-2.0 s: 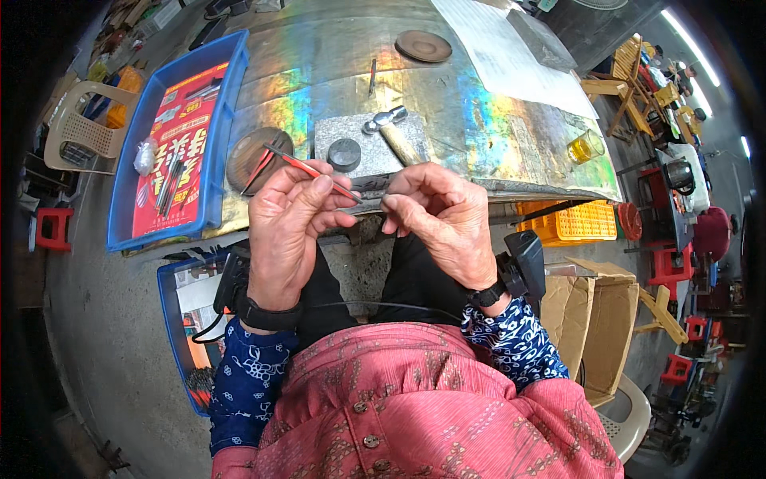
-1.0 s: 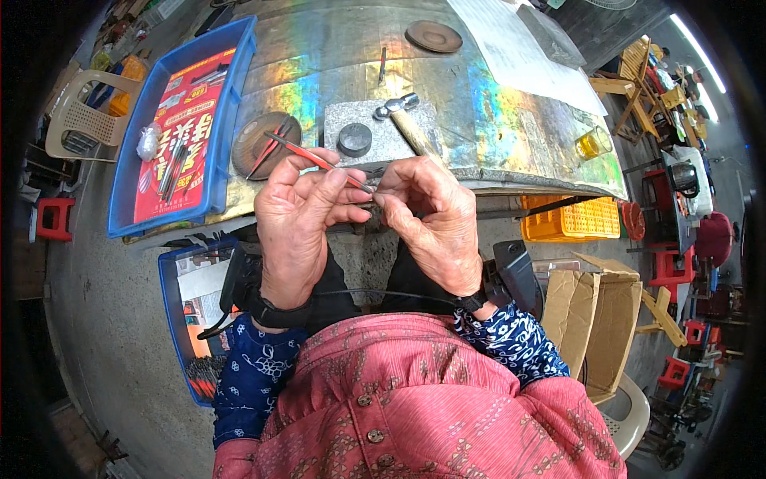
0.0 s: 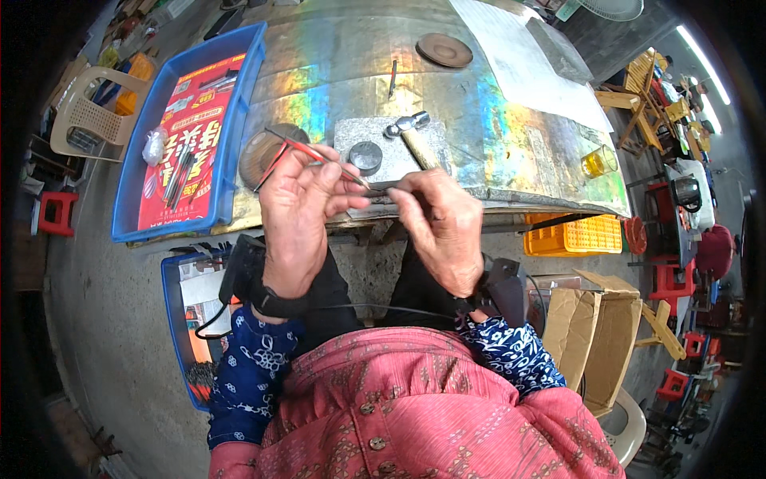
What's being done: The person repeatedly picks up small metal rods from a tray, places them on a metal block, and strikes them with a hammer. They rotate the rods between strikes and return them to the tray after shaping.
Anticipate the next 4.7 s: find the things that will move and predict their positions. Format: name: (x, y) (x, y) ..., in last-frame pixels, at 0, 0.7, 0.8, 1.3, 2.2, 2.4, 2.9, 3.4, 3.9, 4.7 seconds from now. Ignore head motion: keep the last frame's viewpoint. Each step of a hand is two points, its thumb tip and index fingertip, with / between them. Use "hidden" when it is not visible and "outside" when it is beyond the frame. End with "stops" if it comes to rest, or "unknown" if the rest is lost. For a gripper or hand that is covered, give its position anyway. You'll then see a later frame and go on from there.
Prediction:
ball-peen hammer with wooden handle: (420, 148) (419, 151) (420, 151) (426, 150) (439, 86) (429, 107) (431, 116) (447, 145) (426, 154) (423, 154)
thin red metal rod: (316, 157) (337, 126) (337, 126) (361, 140) (371, 138) (371, 139) (368, 141) (316, 117) (265, 156) (277, 162)
left hand: (333, 163)/(336, 151) (349, 140)/(350, 132) (349, 140)/(350, 132) (364, 151)/(362, 141) (367, 150)/(366, 137) (365, 151)/(366, 136) (365, 149)/(363, 136) (331, 132)/(337, 122) (270, 175)/(266, 162) (225, 160)/(229, 159)
right hand: (400, 191)/(407, 187) (439, 202)/(448, 166) (438, 202)/(448, 166) (449, 189)/(455, 159) (492, 173)/(493, 116) (489, 176)/(486, 133) (485, 180)/(485, 147) (477, 188)/(483, 163) (455, 194)/(453, 159) (439, 201)/(448, 161)

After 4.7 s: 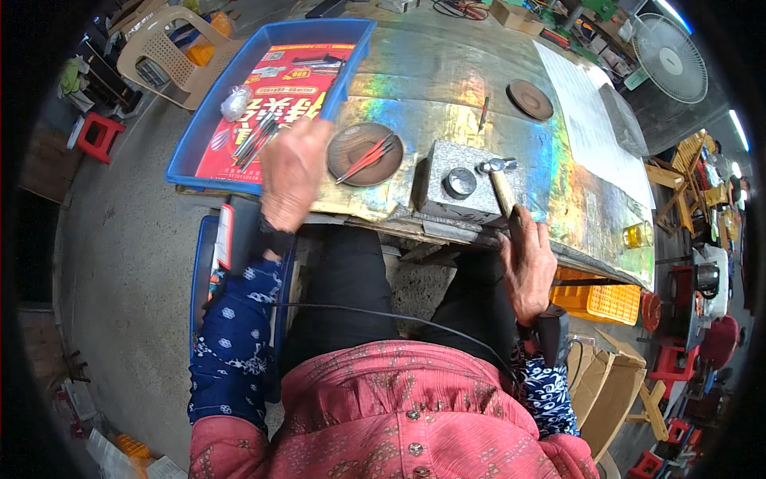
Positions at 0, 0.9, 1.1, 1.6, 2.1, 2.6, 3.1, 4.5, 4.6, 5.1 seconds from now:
thin red metal rod: hidden hidden (266, 110) (323, 110) (380, 127) (409, 148) (425, 157) (434, 184) (431, 184) (427, 139)
left hand: (318, 139)/(321, 139) (262, 137)/(258, 133) (263, 123)/(258, 118) (332, 123)/(334, 119) (390, 146)/(394, 141) (423, 169)/(425, 161) (440, 179)/(442, 170) (450, 200)/(453, 191) (448, 199)/(450, 191) (443, 156)/(444, 150)
right hand: (504, 237)/(522, 204) (558, 204)/(560, 197) (561, 191)/(563, 184) (554, 172)/(560, 176) (557, 177)/(564, 176) (561, 191)/(560, 178) (555, 199)/(556, 197) (475, 229)/(483, 229) (473, 231)/(484, 228) (505, 242)/(522, 214)

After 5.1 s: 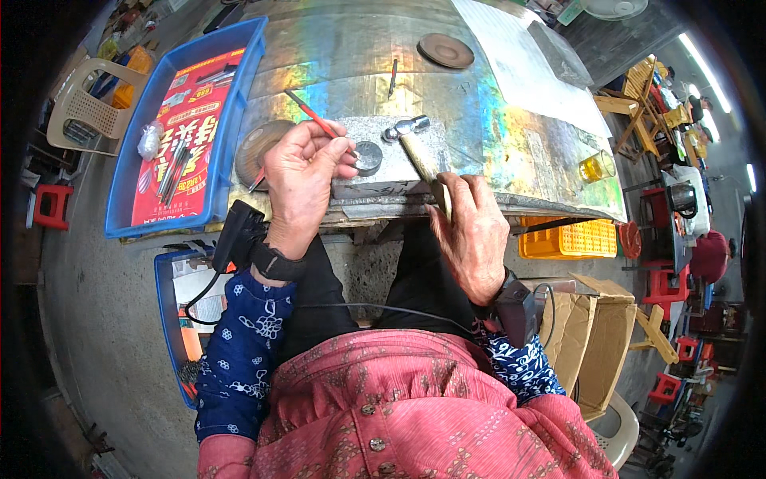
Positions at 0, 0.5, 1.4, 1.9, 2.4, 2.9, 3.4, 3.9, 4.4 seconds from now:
ball-peen hammer with wooden handle: (421, 158) (420, 157) (442, 141) (440, 125) (434, 116) (447, 113) (458, 148) (429, 156) (425, 154)
thin red metal rod: (321, 123) (332, 122) (364, 140) (370, 141) (371, 138) (370, 135) (304, 118) (259, 140) (279, 150)
left hand: (341, 136)/(343, 129) (353, 140)/(353, 133) (365, 154)/(364, 140) (367, 152)/(366, 139) (366, 153)/(364, 138) (364, 151)/(364, 139) (325, 131)/(329, 123) (278, 153)/(278, 139) (270, 172)/(270, 171)
right hand: (435, 208)/(446, 174) (435, 211)/(442, 173) (470, 188)/(475, 160) (495, 194)/(502, 153) (486, 183)/(488, 146) (489, 182)/(489, 146) (481, 190)/(487, 166) (452, 197)/(458, 163) (442, 198)/(450, 162)

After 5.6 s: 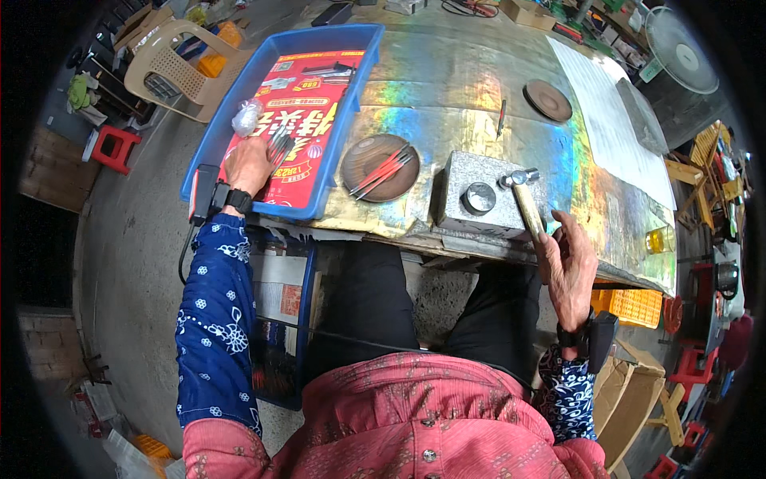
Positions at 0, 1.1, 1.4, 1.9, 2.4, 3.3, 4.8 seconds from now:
thin red and dark metal rod: hidden (303, 120) (357, 136) (396, 144) (445, 153) (453, 192) (451, 212)
left hand: (268, 165)/(261, 158) (305, 134)/(309, 130) (358, 144)/(365, 141) (404, 162)/(408, 155) (453, 174)/(454, 164) (465, 206)/(466, 198) (466, 224)/(467, 219)
right hand: (547, 235)/(558, 214) (578, 177)/(579, 168) (575, 174)/(574, 169) (569, 174)/(576, 168) (592, 192)/(591, 182) (505, 251)/(500, 233) (498, 259)/(505, 255)

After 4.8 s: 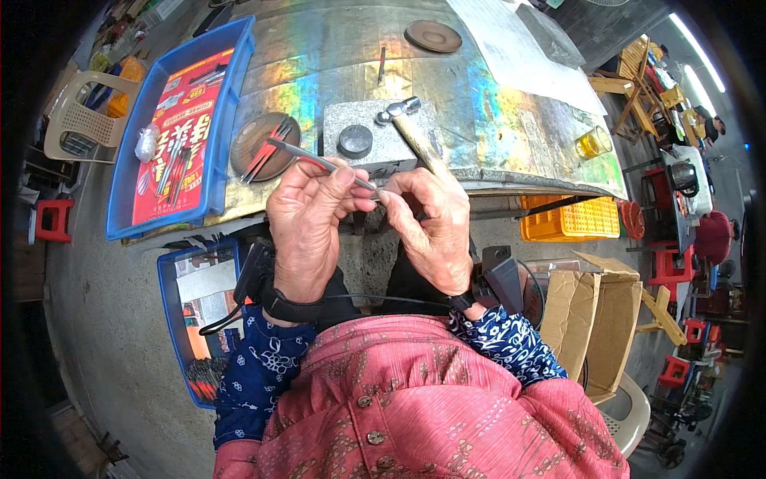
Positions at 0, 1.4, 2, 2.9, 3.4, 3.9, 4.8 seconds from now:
ball-peen hammer with wooden handle: (415, 139) (415, 139) (415, 139) (415, 139) (415, 139) (414, 135) (446, 96)
thin red and dark metal rod: (322, 163) (309, 122) (318, 141) (307, 121) (321, 117) (332, 121) (368, 127)
left hand: (339, 169)/(342, 165) (333, 126)/(337, 121) (334, 140)/(342, 137) (333, 126)/(333, 123) (345, 126)/(344, 122) (349, 130)/(345, 127) (360, 134)/(353, 124)
right hand: (388, 196)/(393, 189) (395, 164)/(400, 163) (380, 170)/(383, 166) (399, 167)/(405, 162) (421, 169)/(431, 163) (430, 169)/(438, 157) (474, 160)/(480, 124)

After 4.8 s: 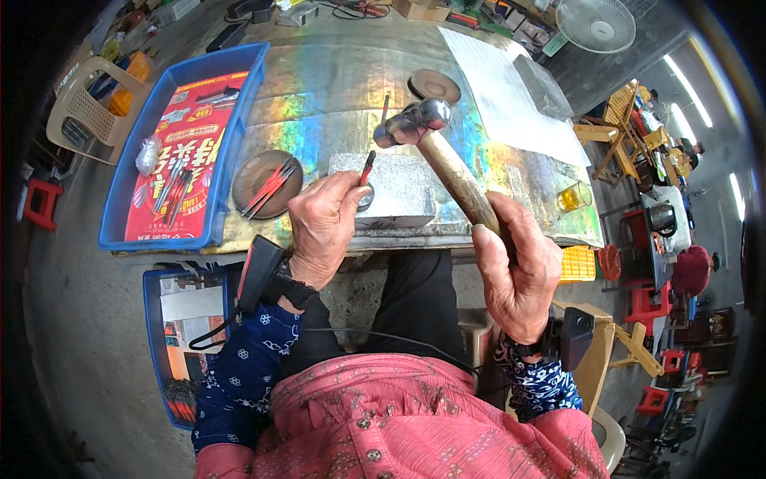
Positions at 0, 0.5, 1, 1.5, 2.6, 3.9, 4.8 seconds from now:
ball-peen hammer with wooden handle: (451, 170) (427, 170) (424, 166) (439, 188) (412, 188) (416, 203) (416, 203)
thin red and dark metal rod: (365, 174) (366, 175) (365, 175) (311, 147) (273, 181) (265, 190) (265, 190)
left hand: (363, 187)/(357, 176) (362, 185)/(357, 175) (363, 188)/(357, 178) (328, 165)/(332, 163) (259, 191)/(257, 183) (176, 208)/(168, 207) (162, 177)/(161, 173)
right hand: (469, 230)/(478, 198) (465, 221)/(466, 186) (453, 220)/(455, 189) (460, 226)/(465, 203) (429, 228)/(437, 197) (465, 185)/(470, 176) (460, 135)/(468, 147)

